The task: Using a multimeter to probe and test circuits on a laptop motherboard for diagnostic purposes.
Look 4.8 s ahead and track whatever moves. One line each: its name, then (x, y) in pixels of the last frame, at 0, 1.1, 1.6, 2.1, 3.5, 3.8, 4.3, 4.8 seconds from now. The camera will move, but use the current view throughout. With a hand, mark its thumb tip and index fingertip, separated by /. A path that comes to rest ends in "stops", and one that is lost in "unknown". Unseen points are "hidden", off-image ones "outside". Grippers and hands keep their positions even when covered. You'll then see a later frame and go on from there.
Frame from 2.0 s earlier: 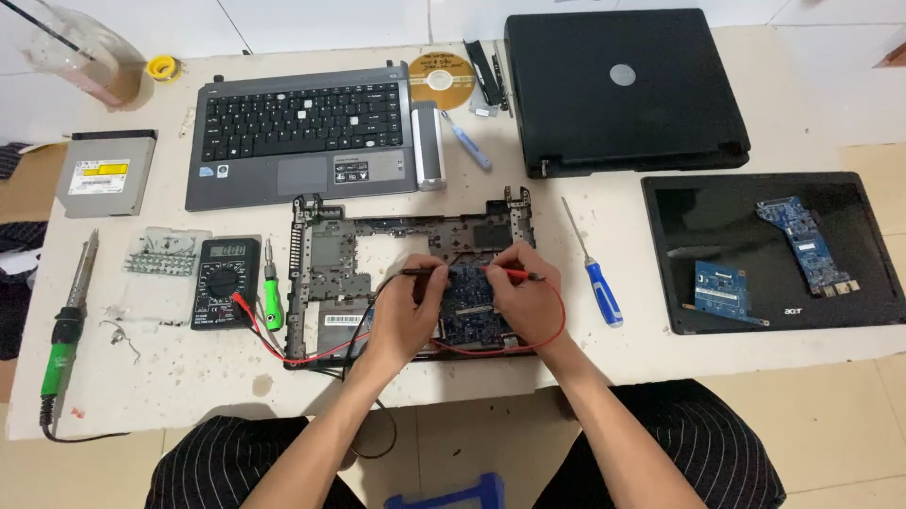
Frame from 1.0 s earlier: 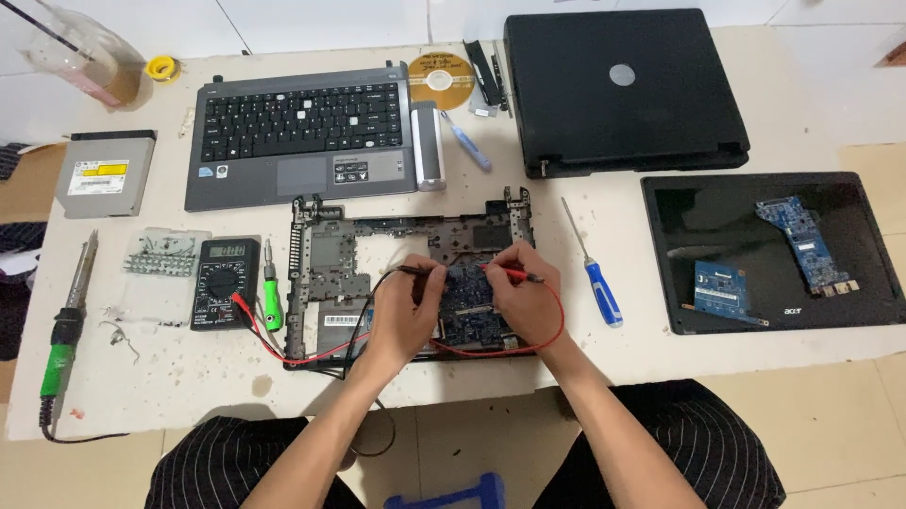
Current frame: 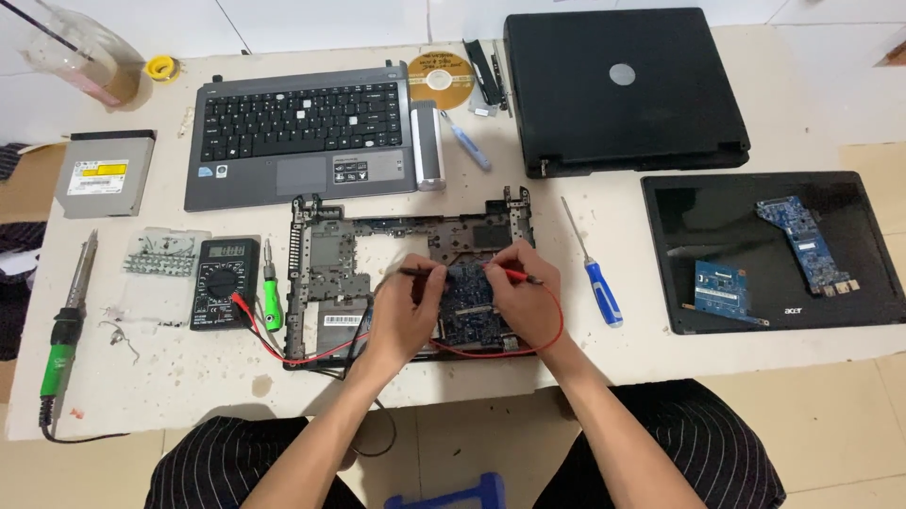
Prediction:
black multimeter probe: (420, 271) (420, 273) (419, 272) (420, 272) (439, 301) (432, 292) stops
red multimeter probe: (515, 274) (516, 277) (517, 276) (517, 277) (518, 286) (526, 292) (542, 298) (527, 311)
left hand: (438, 266)/(441, 279) (440, 267)/(444, 274) (435, 268)/(442, 281) (437, 269)/(443, 279) (464, 292)/(463, 293) (449, 281)/(456, 296) (453, 282)/(457, 300) (457, 285)/(455, 306)
right hand: (494, 259)/(492, 264) (494, 263)/(490, 268) (498, 263)/(493, 272) (494, 265)/(490, 271) (497, 279)/(491, 279) (507, 280)/(499, 279) (523, 284)/(519, 285) (506, 306)/(499, 308)

